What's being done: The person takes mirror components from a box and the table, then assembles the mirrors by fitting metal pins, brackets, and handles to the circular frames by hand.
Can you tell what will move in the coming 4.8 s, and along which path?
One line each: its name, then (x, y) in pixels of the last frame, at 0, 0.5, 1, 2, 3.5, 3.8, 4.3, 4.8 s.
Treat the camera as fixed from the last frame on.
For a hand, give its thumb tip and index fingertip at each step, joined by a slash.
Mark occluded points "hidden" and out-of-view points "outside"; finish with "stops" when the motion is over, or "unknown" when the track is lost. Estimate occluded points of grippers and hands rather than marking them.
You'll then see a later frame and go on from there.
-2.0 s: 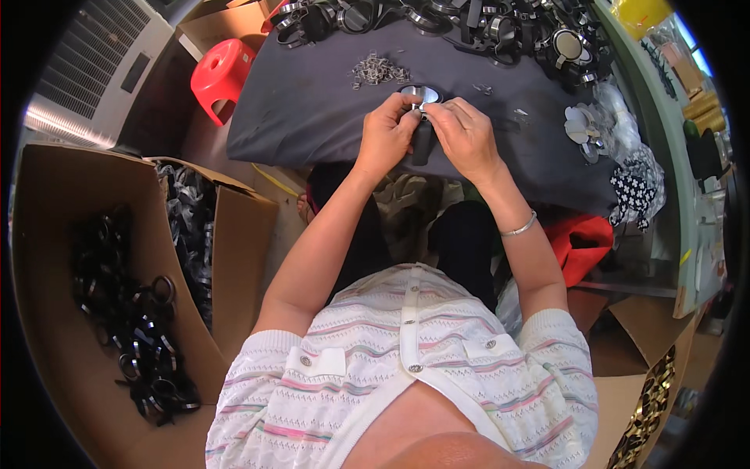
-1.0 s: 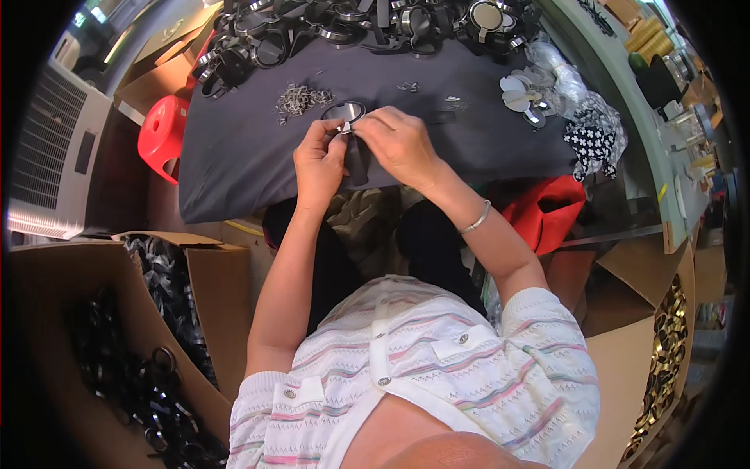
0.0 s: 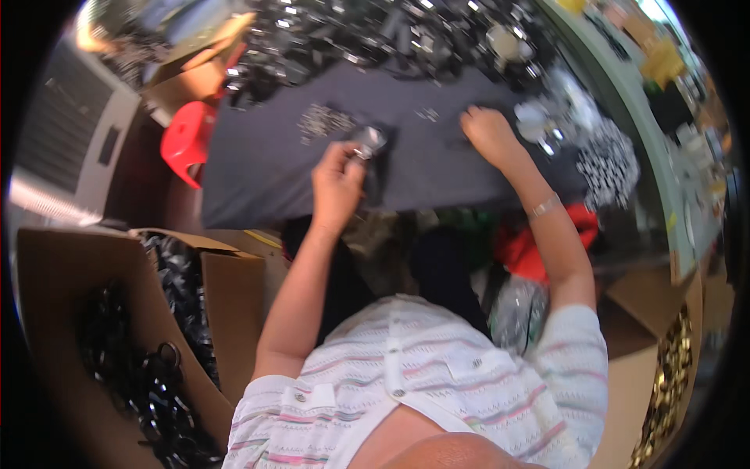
black-handled ring frame with silver disc: (370, 148) (378, 149) (382, 152) (379, 154) (373, 148) (374, 148) (359, 156) (352, 158)
right hand: (474, 128)/(474, 127) (477, 127)/(475, 124) (479, 124)/(480, 122) (415, 156)/(417, 157) (384, 151)/(385, 155) (386, 142)/(390, 146) (370, 155)/(374, 149) (358, 161)/(366, 142)

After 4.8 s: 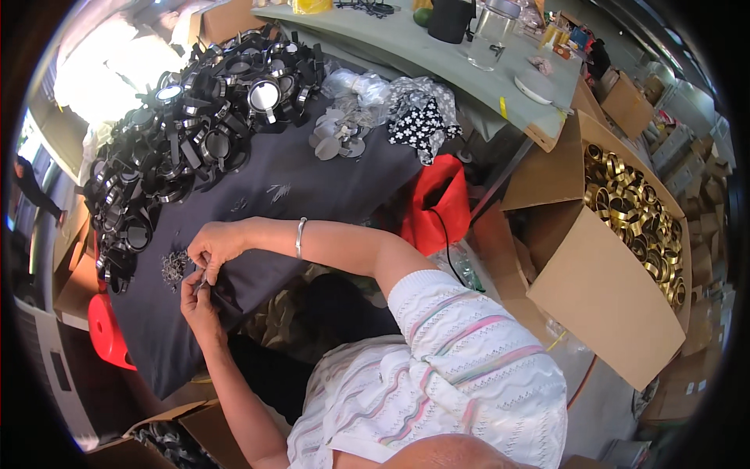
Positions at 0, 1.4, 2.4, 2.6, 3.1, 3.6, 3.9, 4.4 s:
black-handled ring frame with silver disc: (209, 285) (202, 278) (213, 268) (214, 265) (214, 272) (203, 286) (204, 281) (212, 273)
left hand: (205, 280)/(206, 274) (194, 276)/(196, 277) (194, 278)/(193, 286) (195, 277)/(192, 282) (205, 274)/(204, 277) (201, 286)/(203, 289) (205, 288)/(200, 284) (214, 283)/(204, 281)
right hand: (214, 283)/(209, 265) (209, 279)/(206, 266) (269, 219)/(267, 217) (269, 215)/(265, 214) (231, 266)/(225, 261) (212, 284)/(206, 276) (208, 286)/(201, 277) (221, 267)/(219, 260)

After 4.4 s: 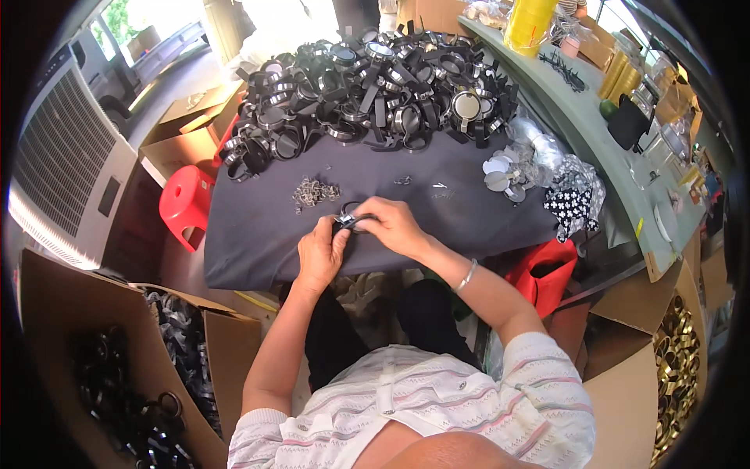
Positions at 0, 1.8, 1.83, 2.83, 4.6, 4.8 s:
metal ring frame with black handle: (170, 405) (168, 402) (169, 404) (167, 416) (333, 234) (330, 237)
left hand: (342, 228)/(333, 221) (156, 391)/(156, 391) (162, 402)/(162, 404) (174, 414)/(175, 417) (320, 204)/(328, 216) (323, 213)/(331, 221)
right hand: (361, 220)/(364, 214) (425, 212)/(427, 200) (425, 213)/(427, 201) (429, 206)/(429, 189) (368, 259)/(366, 250) (367, 260)/(363, 251)

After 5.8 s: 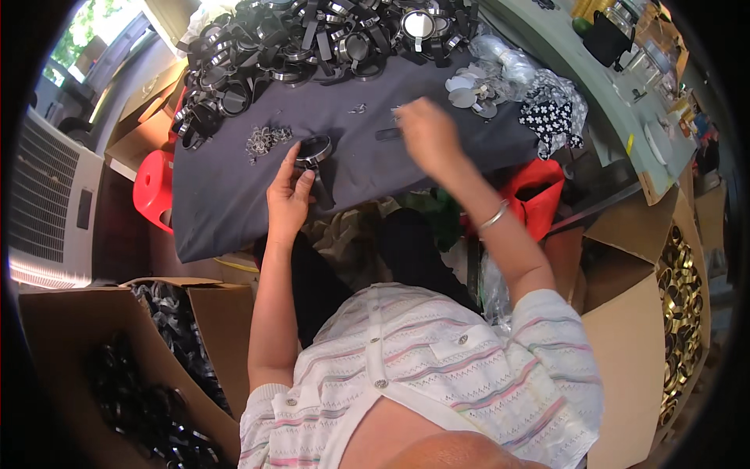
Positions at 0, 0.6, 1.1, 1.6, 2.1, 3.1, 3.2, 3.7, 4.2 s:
metal ring frame with black handle: (313, 154) (310, 149) (304, 152) (313, 149) (313, 149) (303, 153) (297, 157) (303, 150) (316, 149)
round silver disc with tab: hidden (481, 104) (436, 127) (421, 117) (382, 122) (294, 140) (288, 145) (297, 141) hidden
right hand: (408, 122)/(402, 115) (482, 98)/(479, 93) (447, 150)/(446, 148) (432, 132)/(433, 128) (392, 129)/(396, 126) (310, 143)/(311, 141) (311, 148)/(309, 146) (313, 153)/(309, 150) (327, 154)/(315, 144)

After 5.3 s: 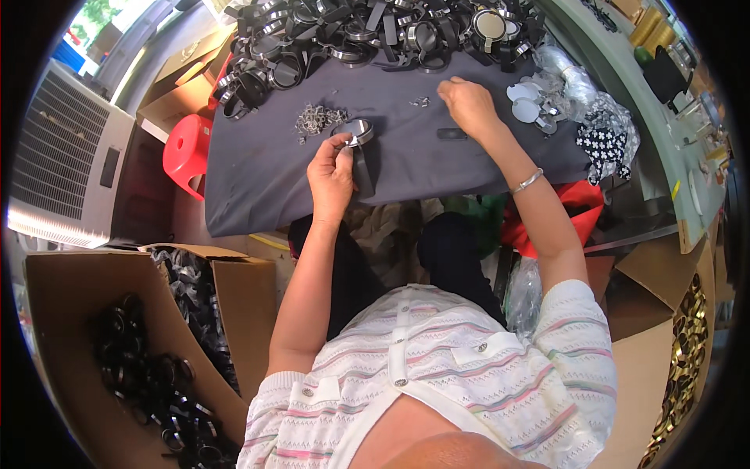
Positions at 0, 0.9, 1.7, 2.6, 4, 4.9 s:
metal ring frame with black handle: (357, 140) (363, 137) (381, 129) (367, 130) (366, 137) (356, 135)
round silver disc with tab: (356, 129) (359, 129) (378, 124) (364, 126) (363, 129) (354, 125)
left hand: (348, 146)/(353, 137) (359, 145)/(360, 134) (366, 138)/(366, 126) (361, 139)/(361, 126) (360, 145)/(362, 135) (349, 145)/(354, 135)
right hand: (446, 94)/(446, 91) (436, 93)/(435, 93) (442, 87)/(441, 87) (431, 89)/(432, 89) (409, 104)/(411, 103) (402, 99)/(401, 93)

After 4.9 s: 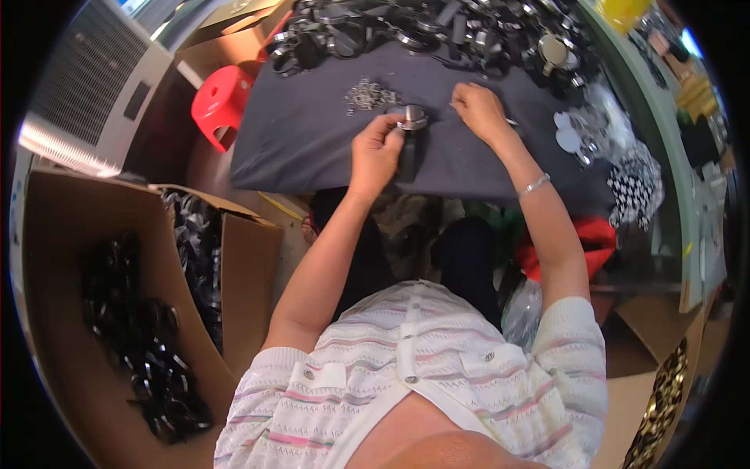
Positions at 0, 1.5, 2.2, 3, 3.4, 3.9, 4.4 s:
right hand: (459, 103)/(460, 97) (430, 117)/(430, 115) (426, 130)/(430, 127) (421, 130)/(426, 129) (420, 132)/(422, 130) (493, 104)/(493, 105) (523, 121)/(523, 120)

